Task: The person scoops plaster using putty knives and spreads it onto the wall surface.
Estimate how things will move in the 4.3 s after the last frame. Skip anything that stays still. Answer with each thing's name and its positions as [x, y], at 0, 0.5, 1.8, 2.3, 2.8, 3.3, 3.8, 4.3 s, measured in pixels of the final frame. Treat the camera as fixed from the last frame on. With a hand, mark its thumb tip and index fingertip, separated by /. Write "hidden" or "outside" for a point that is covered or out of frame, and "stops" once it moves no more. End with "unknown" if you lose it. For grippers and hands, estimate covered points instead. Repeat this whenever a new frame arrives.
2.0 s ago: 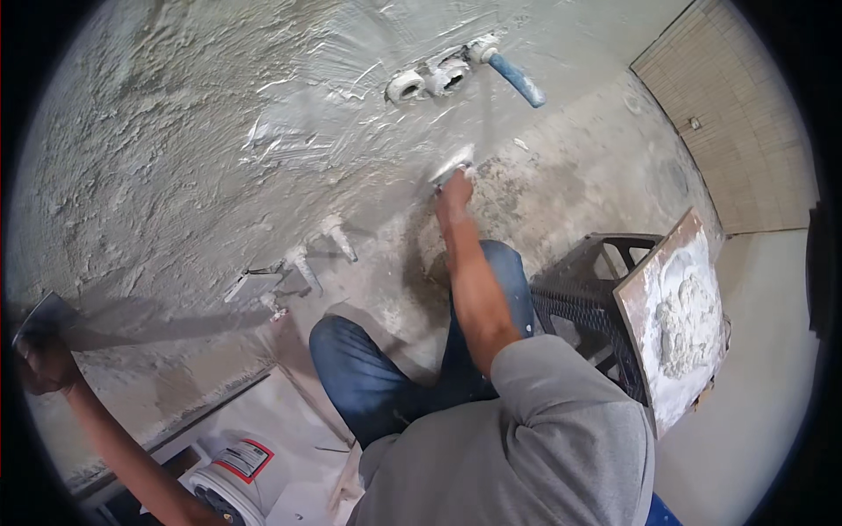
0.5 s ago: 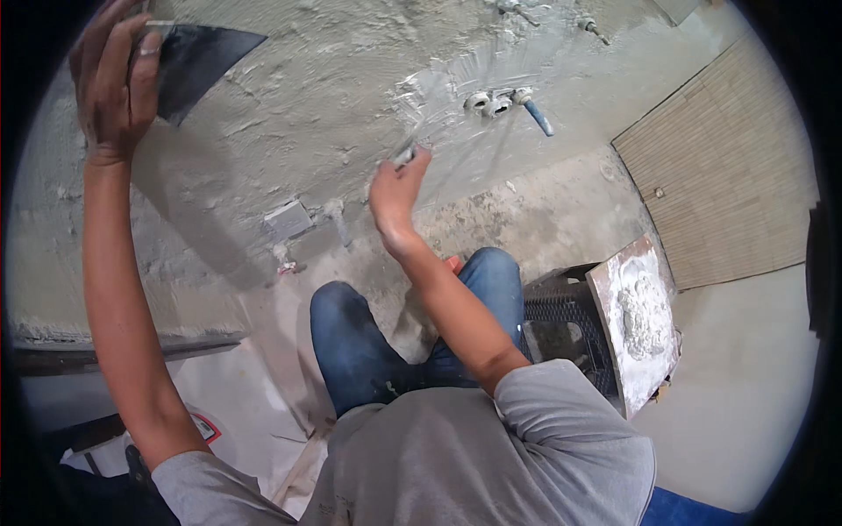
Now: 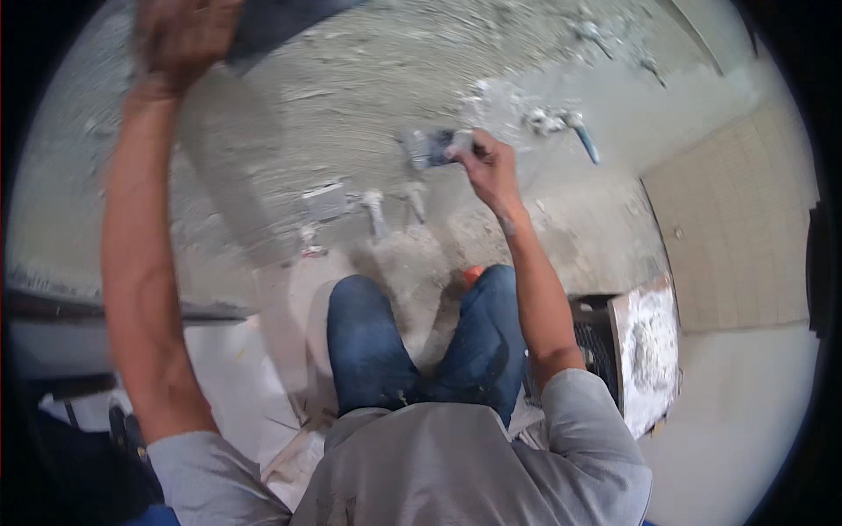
wide steel putty knife: [290, 12] [297, 10] [415, 238] [416, 236] [447, 262] [458, 216] [386, 2] outside
smaller steel putty knife: [434, 149] [489, 177] [457, 232] [512, 258] [489, 279] [517, 205] [471, 216] [439, 176]
right hand: [464, 155]/[466, 149] [500, 187]/[501, 182] [464, 299]/[456, 273] [519, 249]/[515, 234] [508, 245]/[493, 254] [533, 252]/[517, 223] [484, 227]/[480, 212] [449, 168]/[444, 163]

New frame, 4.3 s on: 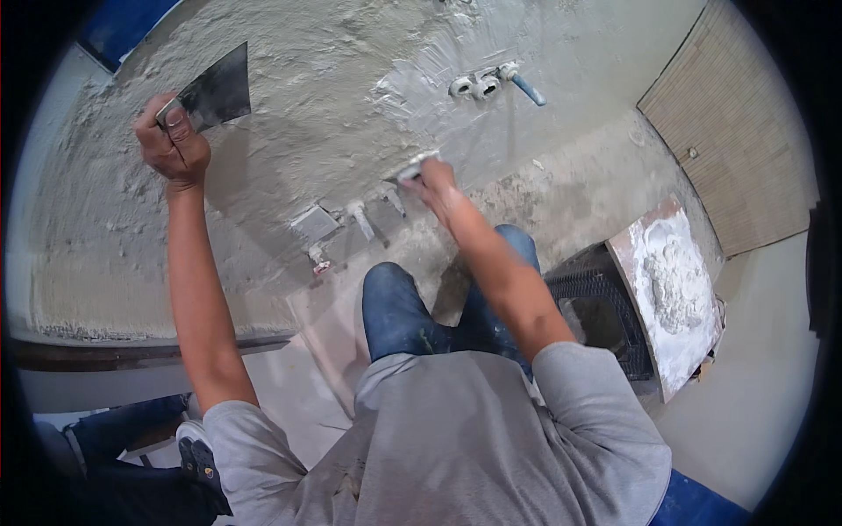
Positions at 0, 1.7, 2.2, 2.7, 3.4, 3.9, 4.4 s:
wide steel putty knife: [214, 92] hidden hidden [193, 107] [490, 201] [681, 283] [594, 183]
smaller steel putty knife: [412, 170] [681, 340] [681, 342] [708, 342] [720, 335] [726, 303] [632, 202]
right hand: [417, 160]/[414, 156] [695, 330]/[692, 330] [695, 334]/[693, 326] [720, 342]/[722, 327] [734, 335]/[735, 320] [746, 299]/[746, 281] [647, 239]/[652, 208]

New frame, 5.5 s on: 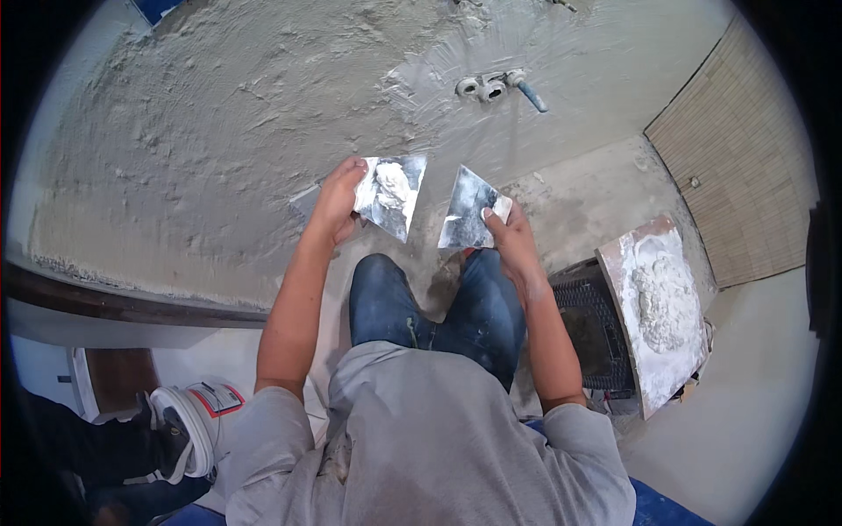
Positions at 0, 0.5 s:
smaller steel putty knife: [471, 212] [435, 220]
left hand: [365, 166]/[375, 167] [411, 175]/[409, 179]
right hand: [483, 207]/[479, 200] [448, 210]/[445, 200]

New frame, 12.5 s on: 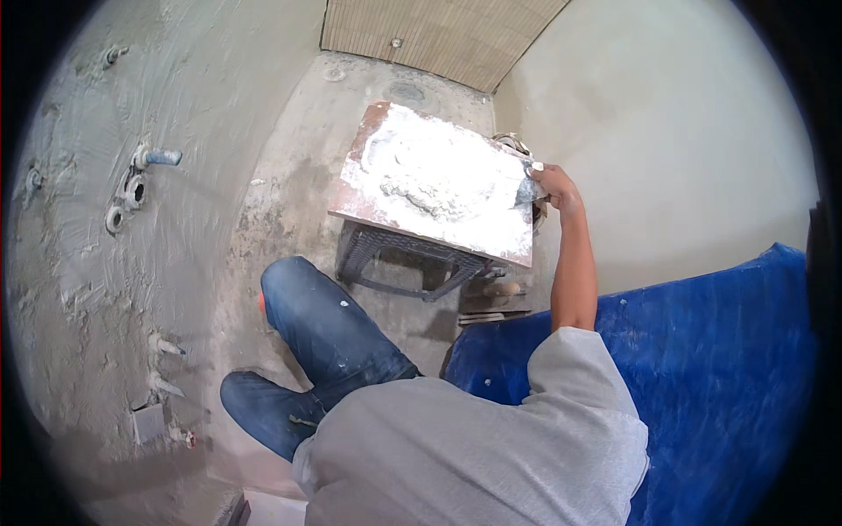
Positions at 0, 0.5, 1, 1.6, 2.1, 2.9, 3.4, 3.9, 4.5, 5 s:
wide steel putty knife: hidden hidden [71, 425] [357, 240] [444, 164] [427, 167] [414, 177] [369, 221] [396, 218] [404, 216]
smaller steel putty knife: [528, 188] [501, 205] [500, 204] [521, 180] [500, 150] [517, 157] [484, 219] [499, 217] [499, 209] [498, 203]
right hand: [529, 170]/[526, 172] [506, 184]/[503, 188] [504, 186]/[495, 184] [541, 165]/[533, 160] [520, 177]/[521, 153] [543, 154]/[532, 139] [495, 193]/[482, 184] [513, 204]/[508, 207] [504, 196]/[493, 194] [507, 191]/[494, 186]

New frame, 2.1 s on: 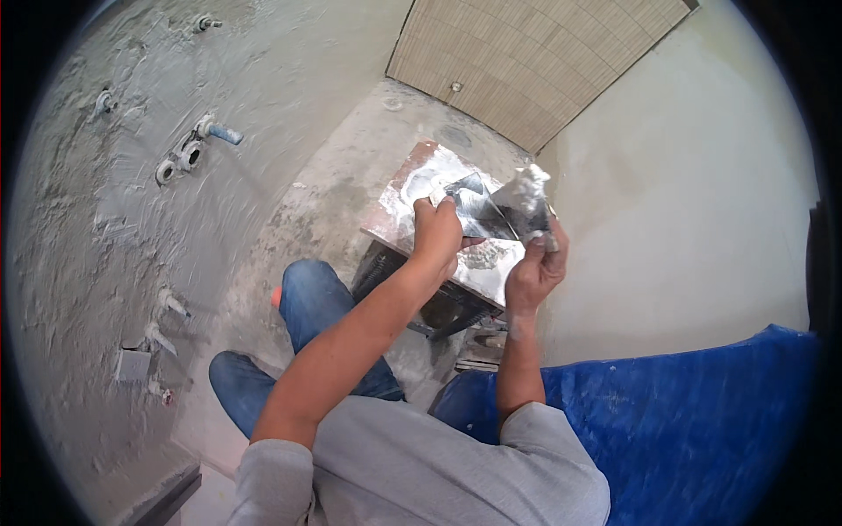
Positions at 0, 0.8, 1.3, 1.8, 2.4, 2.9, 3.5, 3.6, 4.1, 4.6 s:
wide steel putty knife: [474, 210] [458, 210] [445, 215] [396, 245] [420, 249] [428, 249] [424, 188] [382, 178] [206, 216] [205, 291]
smaller steel putty knife: [525, 206] [541, 217] [500, 269] [515, 271] [516, 264] [516, 258] [478, 171] [424, 170] [266, 201] [217, 236]
left hand: [451, 197]/[445, 196] [436, 192]/[439, 188] [422, 194]/[430, 187] [375, 224]/[383, 219] [399, 227]/[406, 221] [409, 225]/[414, 221] [398, 181]/[399, 177] [361, 170]/[366, 164] [176, 226]/[181, 213] [175, 296]/[186, 278]
right hand: [538, 234]/[543, 212] [565, 218]/[557, 203] [515, 246]/[505, 236] [530, 262]/[526, 264] [524, 252]/[514, 249] [527, 248]/[516, 242] [498, 189]/[497, 181] [446, 195]/[447, 177] [309, 221]/[283, 203] [218, 227]/[198, 219]

